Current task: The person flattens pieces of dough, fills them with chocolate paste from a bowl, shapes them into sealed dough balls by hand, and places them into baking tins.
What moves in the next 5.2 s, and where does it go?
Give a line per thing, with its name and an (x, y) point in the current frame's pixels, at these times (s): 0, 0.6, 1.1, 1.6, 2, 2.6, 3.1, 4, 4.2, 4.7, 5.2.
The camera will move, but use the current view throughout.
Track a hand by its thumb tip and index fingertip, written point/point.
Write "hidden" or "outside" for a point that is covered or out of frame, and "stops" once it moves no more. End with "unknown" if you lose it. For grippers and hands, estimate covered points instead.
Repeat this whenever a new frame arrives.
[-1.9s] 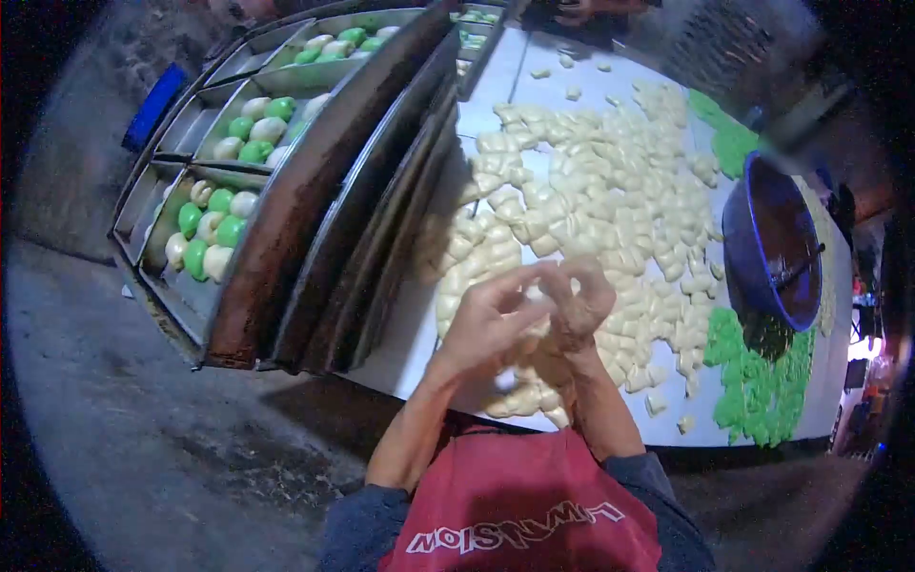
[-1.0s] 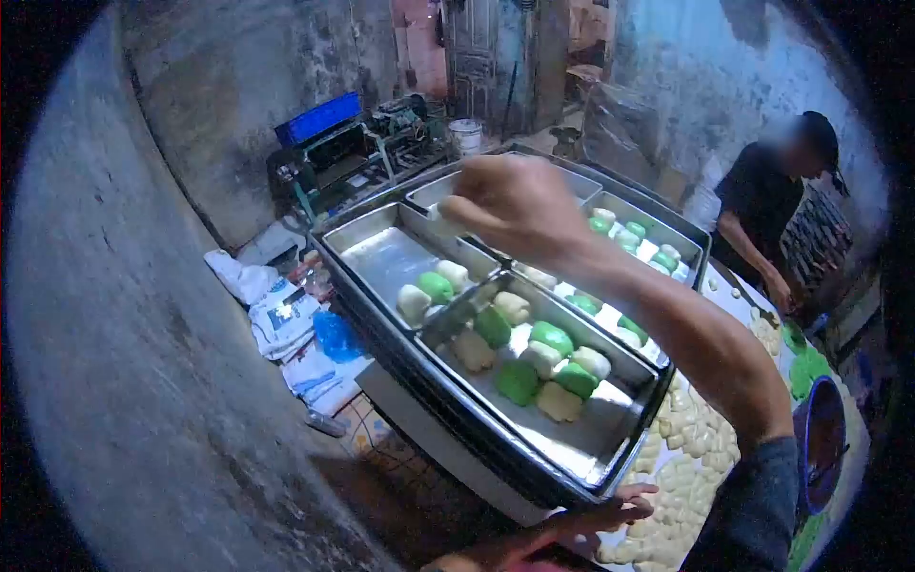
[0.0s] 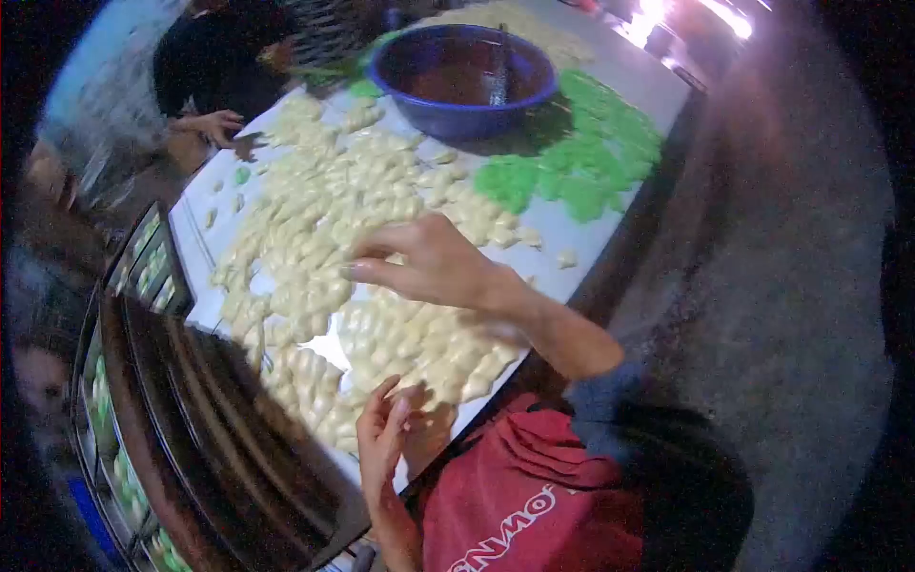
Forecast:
green dough piece: hidden (584, 207) (580, 204) (589, 220) (591, 225) (604, 211) (606, 189) (521, 120) (464, 89) (470, 106) (445, 168)
left hand: (406, 398)/(398, 377) (568, 221)/(558, 211) (584, 207)/(577, 198) (575, 212)/(577, 194) (584, 209)/(598, 209) (588, 210)/(594, 201) (603, 213)/(589, 168) (542, 120)/(513, 122) (523, 167)/(514, 169) (500, 169)/(494, 170) (430, 175)/(443, 171)
right hand: (362, 280)/(365, 269) (607, 210)/(615, 213) (601, 217)/(594, 230) (591, 203)/(580, 212) (595, 223)/(595, 237) (601, 212)/(603, 200) (620, 192)/(606, 180) (525, 104)/(519, 103) (467, 89)/(463, 92) (461, 100)/(462, 107) (448, 153)/(439, 155)

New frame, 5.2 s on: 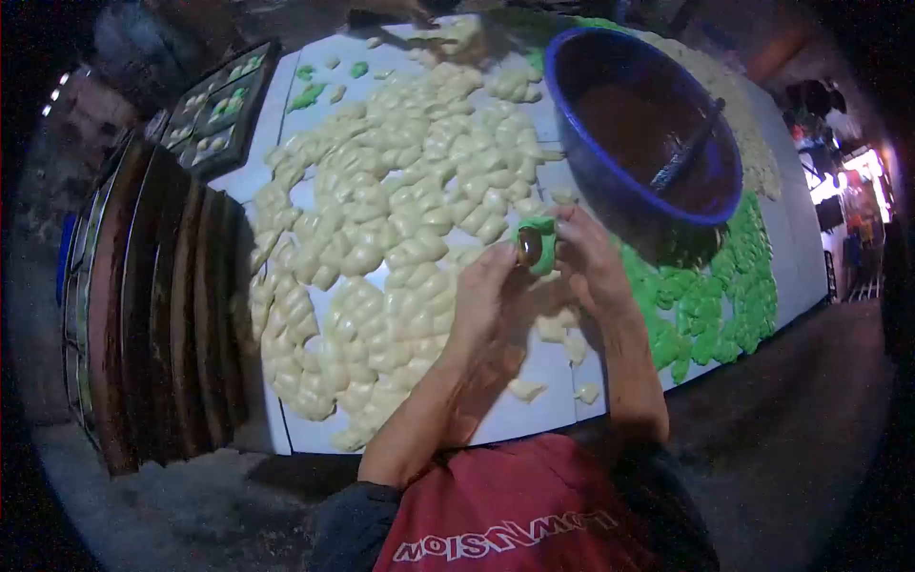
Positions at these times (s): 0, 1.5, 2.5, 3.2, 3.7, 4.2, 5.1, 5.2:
green dough piece: (536, 245) (245, 359) (66, 372) (74, 371) hidden hidden hidden hidden
green dough piece: hidden hidden hidden hidden hidden (656, 349) (634, 321) (636, 317)
left hand: (510, 245)/(533, 243) (236, 361)/(243, 347) (269, 434)/(295, 406) (311, 415)/(306, 392) (360, 413)/(374, 390) (564, 368)/(562, 346) (604, 312)/(614, 288) (611, 312)/(628, 289)
right hand: (552, 232)/(544, 220) (250, 349)/(249, 335) (66, 365)/(64, 358) (68, 363)/(67, 358) (522, 304)/(543, 245) (650, 375)/(657, 373) (632, 321)/(642, 316) (631, 321)/(646, 315)

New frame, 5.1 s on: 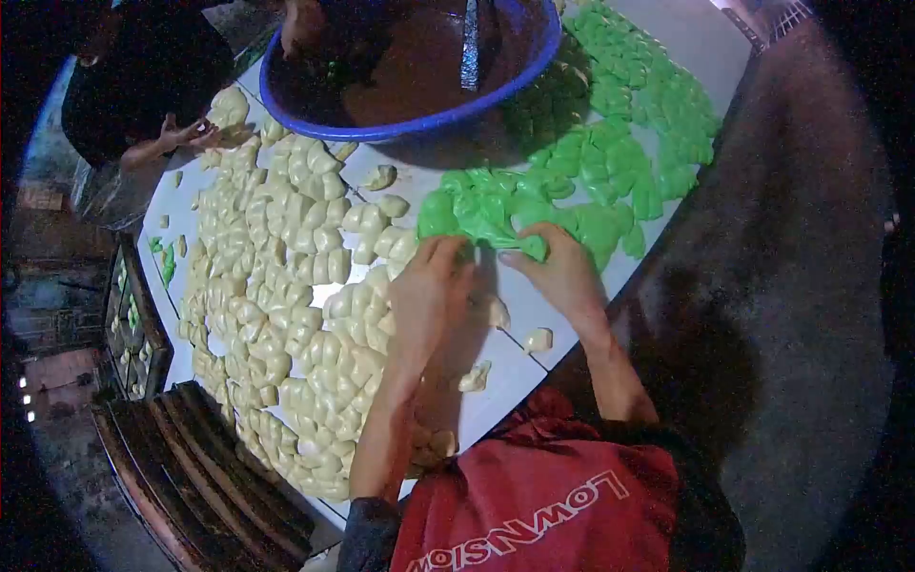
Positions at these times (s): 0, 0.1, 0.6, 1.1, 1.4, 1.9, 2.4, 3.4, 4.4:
green dough piece: (526, 246) (521, 244) (518, 256) (518, 250) (499, 260) (426, 214) (357, 288) (288, 374) (254, 487)
left hand: (474, 272)/(466, 241) (486, 261)/(485, 227) (482, 263)/(498, 240) (533, 297)/(507, 232) (488, 277)/(473, 247) (467, 207)/(437, 163) (412, 266)/(409, 250) (281, 389)/(285, 370) (253, 500)/(242, 484)
right hand: (520, 251)/(529, 236) (518, 252)/(530, 233) (513, 258)/(513, 247) (538, 259)/(519, 227) (505, 259)/(515, 229) (433, 171)/(425, 165) (396, 130)/(402, 128) (303, 391)/(275, 370) (241, 485)/(238, 471)

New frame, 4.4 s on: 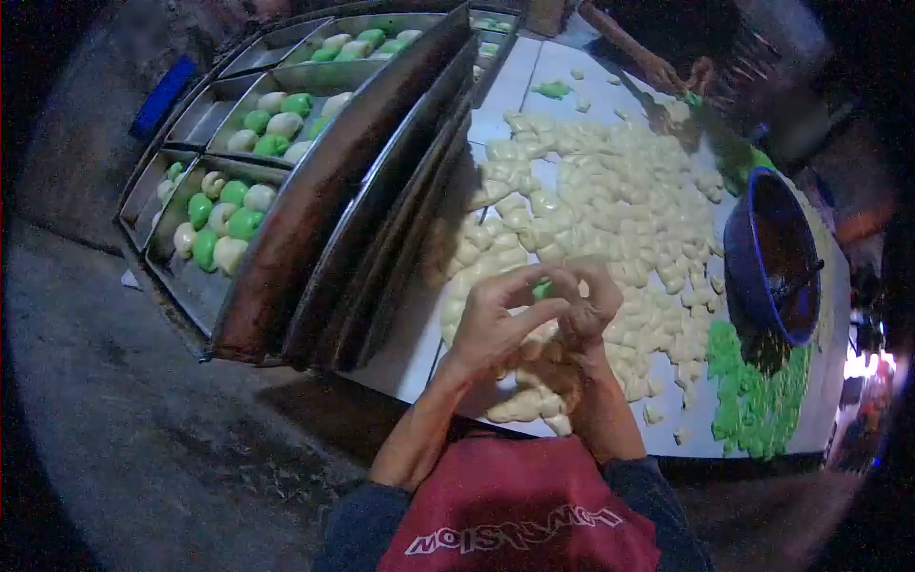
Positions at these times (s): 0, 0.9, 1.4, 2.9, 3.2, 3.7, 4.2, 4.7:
green dough piece: (543, 289) (66, 213) (106, 233) hidden hidden hidden hidden hidden
white dough piece: hidden hidden hidden (709, 415) (756, 437) (719, 428) (683, 418) (731, 398)
left hand: (550, 298)/(555, 275) (466, 379)/(486, 334) (431, 356)/(447, 327) (701, 388)/(709, 374) (686, 382)/(703, 375) (667, 418)/(678, 408) (667, 412)/(681, 402) (707, 426)/(723, 386)
right hand: (555, 275)/(562, 266) (111, 171)/(129, 155) (161, 210)/(168, 196) (703, 413)/(712, 406) (750, 451)/(750, 439) (682, 413)/(684, 404) (679, 414)/(678, 407) (736, 406)/(733, 385)

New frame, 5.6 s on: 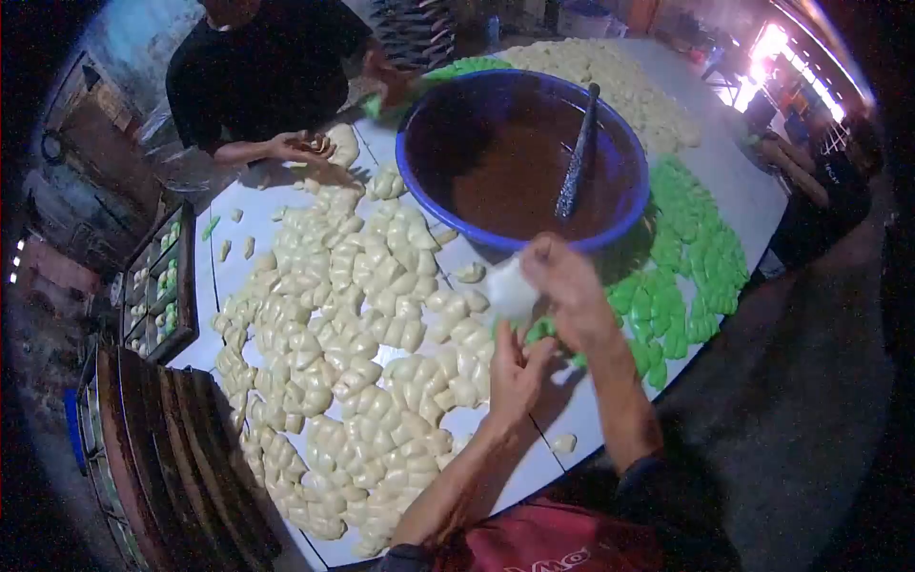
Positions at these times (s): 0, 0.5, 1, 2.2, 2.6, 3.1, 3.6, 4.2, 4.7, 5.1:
white dough piece: (512, 290) (486, 222) (420, 302) (257, 490) (251, 501) (242, 507) (241, 498) hidden (128, 563) hidden
left hand: (547, 334)/(521, 302) (491, 362)/(490, 345) (404, 346)/(435, 331) (240, 478)/(246, 465) (253, 502)/(249, 486) (236, 506)/(237, 491) (247, 487)/(261, 477) (288, 527)/(297, 500) (300, 535)/(307, 513) (303, 549)/(307, 531)
right hand: (525, 263)/(521, 266) (483, 232)/(482, 229) (413, 263)/(412, 264) (251, 491)/(250, 480) (245, 509)/(238, 502) (238, 506)/(241, 503) (254, 528)/(224, 527) unknown

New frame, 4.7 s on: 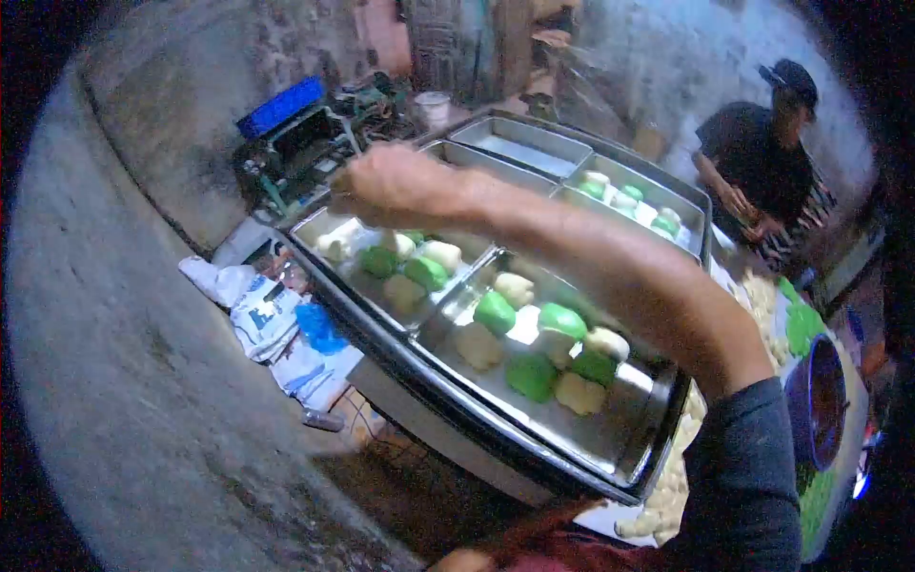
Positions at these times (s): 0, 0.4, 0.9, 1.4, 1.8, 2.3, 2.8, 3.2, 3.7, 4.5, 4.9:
white dough piece: hidden hidden (733, 508) (740, 522) (744, 523) (782, 507) (797, 489) (829, 428) (797, 424) (760, 442) (735, 446)
left hand: (621, 479)/(624, 468) (644, 494)/(646, 483) (725, 502)/(724, 495) (730, 514)/(741, 510) (734, 516)/(744, 510) (746, 529)/(763, 503) (810, 482)/(809, 452) (802, 477)/(798, 466) (781, 474)/(776, 469) (758, 446)/(751, 440) (744, 429)/(736, 424)
right hand: (340, 201)/(352, 198) (823, 365)/(819, 348) (729, 518)/(739, 507) (745, 524)/(742, 519) (744, 521)/(740, 519) (789, 513)/(781, 502) (784, 492)/(788, 490) (835, 423)/(832, 422) (797, 423)/(793, 423) (757, 458)/(770, 438) (745, 451)/(742, 436)

